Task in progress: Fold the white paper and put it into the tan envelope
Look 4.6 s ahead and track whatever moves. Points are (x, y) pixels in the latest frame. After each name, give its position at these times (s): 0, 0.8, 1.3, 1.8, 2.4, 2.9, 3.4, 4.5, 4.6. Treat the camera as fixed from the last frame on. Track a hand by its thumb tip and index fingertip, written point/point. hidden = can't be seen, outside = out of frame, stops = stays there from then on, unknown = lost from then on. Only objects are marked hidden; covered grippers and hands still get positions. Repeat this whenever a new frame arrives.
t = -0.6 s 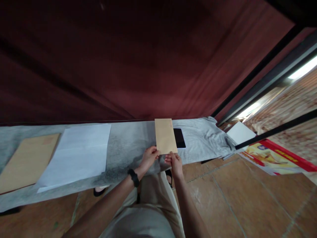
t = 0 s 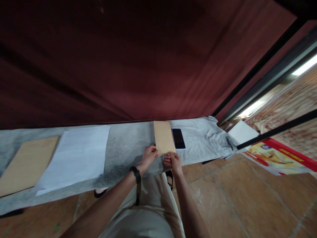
left hand: (160, 151)/(158, 151) (158, 150)/(157, 149) (159, 153)/(159, 150) (158, 153)/(158, 146) (155, 137)/(154, 130) (163, 124)/(163, 123) (163, 123)/(163, 125) (161, 148)/(157, 138) (161, 148)/(158, 138)
right hand: (168, 151)/(168, 155) (174, 152)/(175, 149) (174, 153)/(174, 149) (174, 153)/(175, 149) (175, 152)/(176, 149) (171, 157)/(169, 158) (170, 155)/(166, 155) (174, 153)/(175, 148) (174, 153)/(175, 148)

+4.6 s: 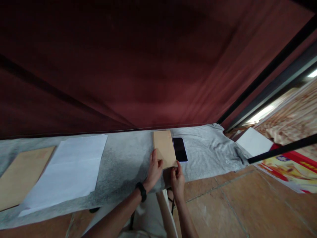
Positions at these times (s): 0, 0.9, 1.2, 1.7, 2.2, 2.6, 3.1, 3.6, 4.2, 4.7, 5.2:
white paper sheet: (73, 168) (73, 168) (73, 168) (73, 168) (73, 168) (73, 168) (73, 168) (73, 172) (76, 171) (106, 169) (120, 164)
left hand: (161, 161)/(157, 149) (166, 179)/(172, 167) (166, 183)/(168, 169) (167, 184)/(169, 170) (167, 184)/(168, 169) (166, 187)/(166, 171) (103, 188)/(92, 175) (91, 199)/(82, 188) (81, 204)/(94, 188) (120, 192)/(129, 180) (135, 189)/(140, 182)
right hand: (174, 168)/(177, 161) (174, 173)/(171, 168) (173, 171)/(171, 166) (173, 172)/(172, 166) (173, 173)/(172, 165) (172, 174)/(173, 166) (170, 177)/(172, 167) (168, 178)/(170, 168) (167, 179)/(169, 169) stops

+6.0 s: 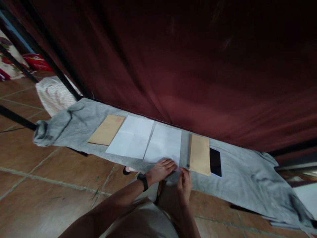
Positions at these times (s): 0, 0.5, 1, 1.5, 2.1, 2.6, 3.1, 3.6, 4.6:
left hand: (172, 171)/(176, 168) (158, 167)/(163, 162) (159, 167)/(166, 162) (157, 166)/(166, 161) (165, 160)/(167, 152) (172, 143)/(170, 135) (164, 150)/(164, 141) stops
right hand: (182, 175)/(179, 169) (180, 171)/(177, 164) (178, 170)/(175, 163) (178, 168)/(175, 161) (168, 160)/(168, 151) (167, 158)/(168, 150) (168, 157)/(168, 149) (168, 138)/(169, 133) (175, 133)/(177, 129)

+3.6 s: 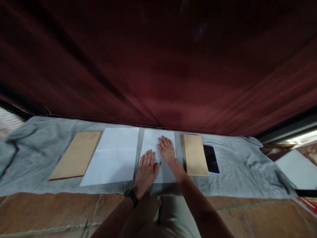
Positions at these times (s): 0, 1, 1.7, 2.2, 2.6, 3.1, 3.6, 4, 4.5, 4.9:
white paper sheet: (158, 154) (158, 154) (158, 154) (158, 154) (158, 154) (158, 154) (158, 154) (158, 154) (158, 157) (157, 166)
left hand: (157, 165)/(155, 153) (158, 165)/(156, 153) (157, 164)/(156, 154) (151, 173)/(150, 161) (164, 150)/(161, 140) (159, 143)/(157, 135) (154, 142)/(149, 135) (155, 184)/(158, 171) (147, 182)/(157, 172) (143, 193)/(153, 185)
right hand: (159, 146)/(159, 139) (165, 139)/(167, 133) (163, 167)/(164, 157) (163, 168)/(164, 158) (163, 168)/(164, 158) (164, 168)/(164, 158) (164, 168)/(164, 158) (165, 169)/(165, 159) (166, 179)/(164, 169) (175, 192)/(167, 185)

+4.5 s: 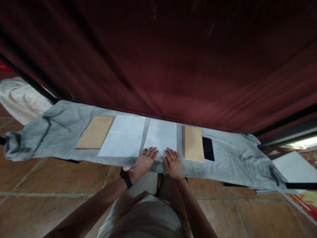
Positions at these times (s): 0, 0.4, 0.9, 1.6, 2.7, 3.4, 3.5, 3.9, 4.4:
white paper sheet: (161, 140) (159, 147) (159, 149) (161, 142) (161, 138) stops
left hand: (150, 159)/(158, 153) (146, 167)/(155, 162) (145, 164)/(146, 164) (146, 146)/(143, 151) (147, 136)/(146, 137) (148, 134)/(146, 134) stops
right hand: (166, 159)/(165, 151) (173, 169)/(166, 163) (175, 169)/(170, 165) (176, 151)/(174, 155) (175, 140)/(176, 143) (175, 138)/(177, 138) (175, 138)/(176, 136) (161, 141)/(163, 135) (161, 143)/(163, 136)

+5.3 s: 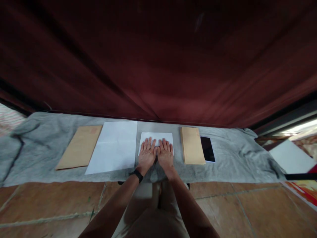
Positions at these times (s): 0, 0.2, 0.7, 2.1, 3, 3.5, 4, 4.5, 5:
white paper sheet: (157, 143) (156, 143) (155, 143) (156, 143) (156, 143) (155, 143) (156, 142) (156, 146) (156, 150)
left hand: (155, 149)/(155, 141) (155, 149)/(155, 141) (157, 146)/(155, 138) (152, 147)/(149, 139) (156, 159)/(154, 149) (150, 156)/(156, 150) (152, 152)/(160, 145) unknown
right hand: (160, 148)/(159, 141) (158, 143)/(158, 137) (164, 141)/(165, 135) (156, 143)/(155, 137) (164, 146)/(166, 138) (164, 147)/(166, 139) (173, 144)/(171, 139) (177, 144)/(178, 135) (159, 161)/(157, 152)

